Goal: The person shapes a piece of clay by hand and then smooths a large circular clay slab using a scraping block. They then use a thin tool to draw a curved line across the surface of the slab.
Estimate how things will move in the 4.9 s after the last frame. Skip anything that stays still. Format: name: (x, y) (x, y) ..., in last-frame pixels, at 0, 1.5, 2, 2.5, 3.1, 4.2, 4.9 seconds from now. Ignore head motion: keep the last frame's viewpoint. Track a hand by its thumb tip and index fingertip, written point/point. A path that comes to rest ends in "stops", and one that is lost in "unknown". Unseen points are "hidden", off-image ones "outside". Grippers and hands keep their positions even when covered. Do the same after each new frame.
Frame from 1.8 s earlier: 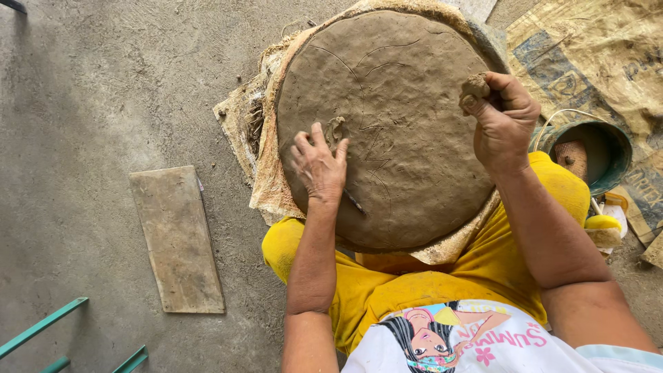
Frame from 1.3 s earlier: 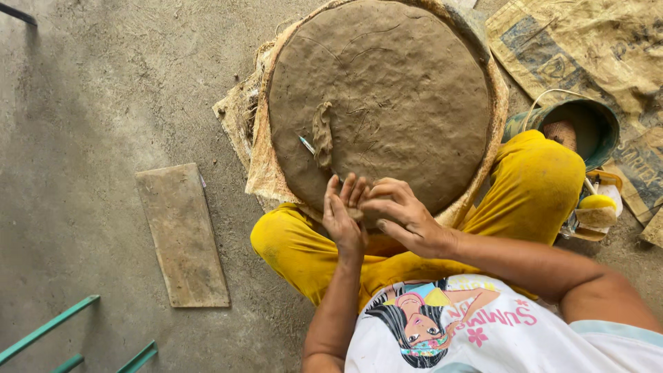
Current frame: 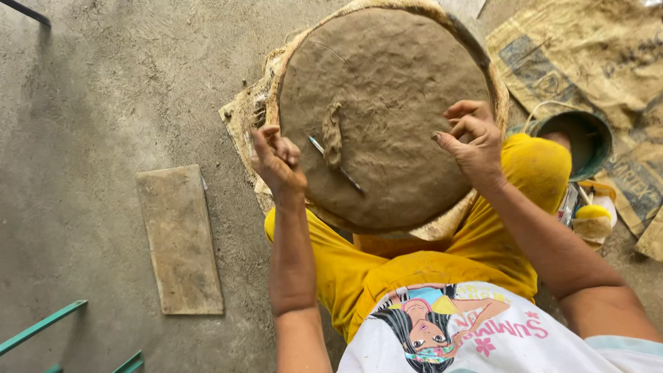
small lump of clay: (280, 151) (268, 116) (272, 117) (280, 112) (282, 115) (285, 117) (310, 117)
left hand: (255, 135)/(278, 135) (249, 97)/(261, 92) (260, 94)/(269, 94) (294, 97)/(286, 97) (297, 101)/(285, 98) (302, 104)/(291, 99) (328, 108)/(317, 97)
right hand: (440, 132)/(448, 136) (313, 78)/(312, 49) (393, 52)/(405, 20) (311, 42)/outside (311, 44)/(309, 10) (401, 80)/(392, 39) (418, 55)/(432, 16)

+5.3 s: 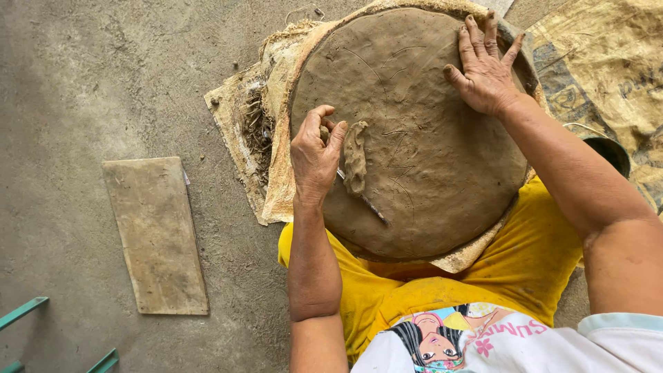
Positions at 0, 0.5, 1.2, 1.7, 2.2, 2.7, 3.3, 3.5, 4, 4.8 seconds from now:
right hand: (443, 70)/(463, 28) (411, 93)/(419, 45) (404, 84)/(407, 38) (394, 95)/(391, 47) (384, 99)/(393, 13) unknown

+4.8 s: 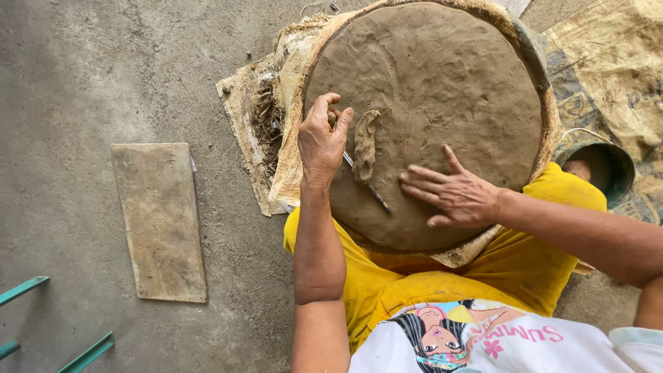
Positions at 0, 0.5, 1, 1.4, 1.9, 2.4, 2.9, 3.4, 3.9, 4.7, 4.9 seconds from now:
elongated piece of clay: (365, 146) (365, 146) (365, 146) (365, 146) (365, 146) (365, 146) (365, 146) (379, 128) (306, 196) (501, 223) (603, 280)
small lump of clay: (331, 118) (330, 116) (329, 119) (336, 120) (333, 117) (325, 115) (306, 117) (324, 148) hidden hidden hidden
thin pen-like tool with blue tip: (366, 180) (366, 180) (366, 180) (366, 180) (366, 180) (366, 180) (366, 180) (366, 180) (350, 152) (611, 205) (602, 225)
left hand: (351, 111)/(337, 97) (349, 110)/(334, 96) (349, 111)/(335, 98) (355, 112)/(340, 99) (352, 111)/(338, 97) (344, 107)/(329, 96) (321, 106)/(319, 115) (310, 168)/(288, 125) (269, 170)/(266, 160) (501, 192)/(498, 158) (597, 274)/(586, 223)
right hand: (424, 219)/(404, 179) (414, 224)/(395, 185) (437, 195)/(406, 175) (444, 98)/(441, 50) (423, 245)/(407, 206) (421, 114)/(423, 69) (378, 141)/(352, 132) (373, 143)/(381, 115) (353, 171)/(350, 153) (578, 222)/(611, 213) (547, 242)/(590, 237)

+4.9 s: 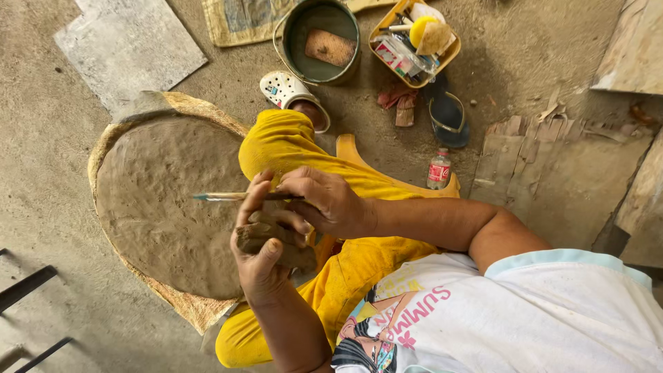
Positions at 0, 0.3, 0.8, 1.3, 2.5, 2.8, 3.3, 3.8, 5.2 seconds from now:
elongated piece of clay: (275, 243) (213, 292) (227, 265) (224, 263) (228, 260) (230, 261) (228, 277) (223, 275) (216, 325)
thin pen-like tool with blue tip: (249, 196) (191, 257) (211, 231) (207, 227) (213, 227) (214, 228) (208, 246) (203, 245) (192, 310)
orange-brown scraping block: (329, 48) (329, 48) (329, 48) (329, 48) (329, 48) (329, 48) (329, 48) (344, 39) (330, 15)
small yellow-lidded jar: (425, 32) (425, 32) (425, 32) (425, 32) (440, 48) (428, 44) (436, 47) stops
clay-stained sponge piece: (435, 38) (435, 38) (435, 43) (430, 56) hidden hidden (442, 75) hidden hidden
left hand: (269, 243)/(261, 188) (174, 286)/(163, 261) (190, 259)/(182, 236) (188, 255)/(180, 235) (195, 250)/(185, 232) (197, 253)/(187, 235) (195, 270)/(185, 253) (191, 269)/(182, 250) (183, 326)/(175, 316)
right hand: (287, 208)/(279, 185) (446, 89)/(447, 79) (432, 64)/(428, 43) (437, 76)/(442, 40) (437, 80)/(431, 61) (422, 83)/(425, 67) (399, 142)/(401, 121) (366, 77)/(362, 67) (345, 11)/(346, 12)

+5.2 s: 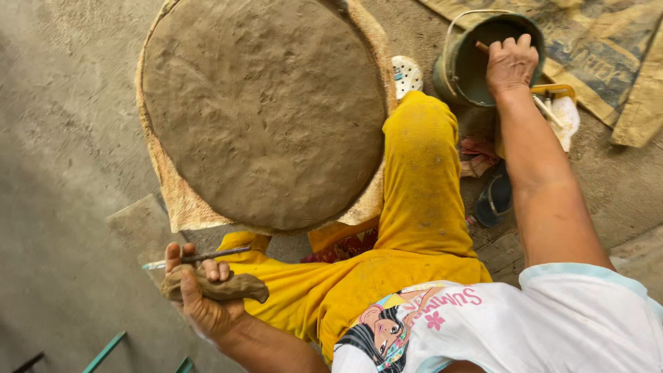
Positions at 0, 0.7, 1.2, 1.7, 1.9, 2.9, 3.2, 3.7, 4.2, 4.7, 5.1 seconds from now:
elongated piece of clay: (214, 287) (190, 258) (158, 274) (177, 235) (191, 220) (175, 220) (188, 214) (188, 219) (165, 222) (168, 231) (156, 243)
thin pen-like tool with blue tip: (197, 257) (178, 229) (138, 251) (160, 212) (173, 198) (155, 199) (169, 193) (169, 196) (147, 199) (150, 208) (135, 223)
orange-brown scraping block: (497, 52) hidden hidden (223, 120) (254, 163) (229, 157) (222, 155) (245, 198) (182, 106) (225, 214) (206, 203)
left hand: (183, 273)/(171, 250) (153, 247)/(152, 216) (116, 273)/(117, 244) (142, 226)/(144, 204) (159, 206)/(158, 185) (143, 207)/(141, 187) (157, 201)/(155, 180) (158, 205)/(158, 182) (141, 212)/(143, 188) (143, 221)/(141, 194) (127, 240)/(122, 216)

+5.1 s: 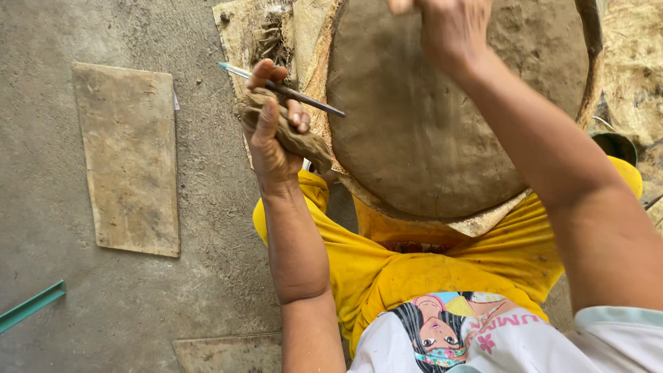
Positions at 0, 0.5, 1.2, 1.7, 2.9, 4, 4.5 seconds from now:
elongated piece of clay: (287, 130) (290, 125) (318, 121) (338, 114) (385, 102) (406, 106) (399, 108)
thin pen-like tool with blue tip: (282, 89) (286, 84) (319, 76) (342, 69) (397, 55) (423, 61) (417, 65)
orange-brown scraping block: (373, 128) (351, 101) (492, 53) (439, 37) (546, 15) hidden (515, 141)
left hand: (268, 103)/(260, 66) (275, 102)/(272, 66) (310, 89)/(302, 50) (337, 77)/(330, 42) (389, 67)/(384, 27) (421, 68)/(420, 32) (415, 70)/(413, 34)

